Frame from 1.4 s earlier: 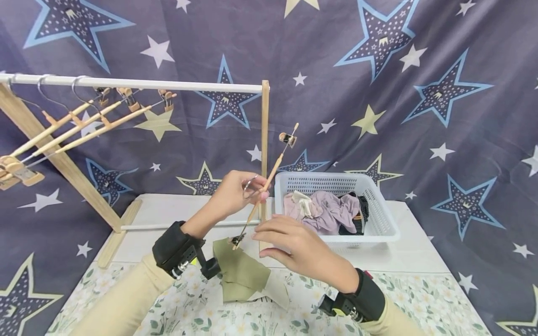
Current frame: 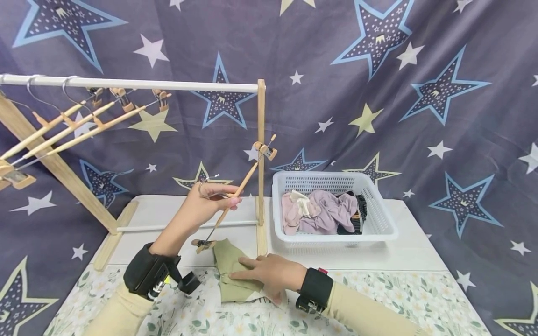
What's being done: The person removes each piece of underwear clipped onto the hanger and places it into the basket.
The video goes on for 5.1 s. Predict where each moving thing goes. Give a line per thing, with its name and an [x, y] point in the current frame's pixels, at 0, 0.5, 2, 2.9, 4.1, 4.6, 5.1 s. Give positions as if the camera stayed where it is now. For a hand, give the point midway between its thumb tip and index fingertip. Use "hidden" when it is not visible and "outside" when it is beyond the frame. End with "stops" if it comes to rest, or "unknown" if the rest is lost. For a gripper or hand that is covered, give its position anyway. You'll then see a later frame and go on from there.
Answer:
olive green underwear: [235, 271] [232, 270] [242, 272] [247, 253] [318, 184] [324, 185] [324, 194]
right hand: [243, 286] [240, 282] [244, 278] [250, 246] [319, 173] [318, 171] [316, 180]

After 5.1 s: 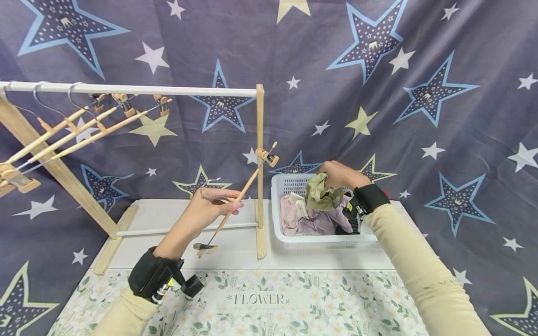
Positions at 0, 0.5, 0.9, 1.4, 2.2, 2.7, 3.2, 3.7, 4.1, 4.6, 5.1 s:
olive green underwear: [322, 194] [317, 201] [316, 202] [312, 204] [312, 204] [312, 204] [329, 200] stops
wooden clip hanger: [236, 202] [236, 201] [236, 202] [238, 202] [234, 203] [224, 202] [208, 197] [190, 190] [170, 176] [149, 148] [142, 130]
left hand: [232, 200] [233, 201] [234, 201] [235, 202] [231, 202] [221, 201] [207, 197] [188, 190] [170, 175] [148, 150] [141, 131]
right hand: [314, 181] [311, 192] [311, 197] [309, 204] [309, 205] [301, 195] [275, 175] [251, 162] stops

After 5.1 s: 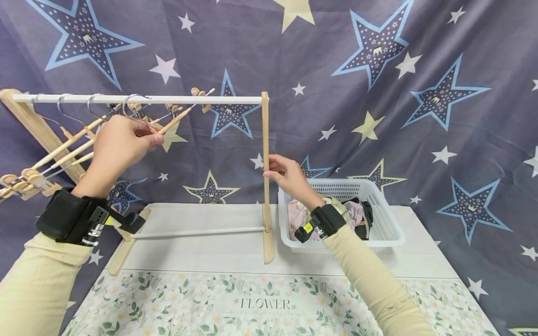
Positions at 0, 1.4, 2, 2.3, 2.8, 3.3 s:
wooden clip hanger: [154, 136] [149, 139] [147, 140] [147, 140] [148, 146] [145, 146]

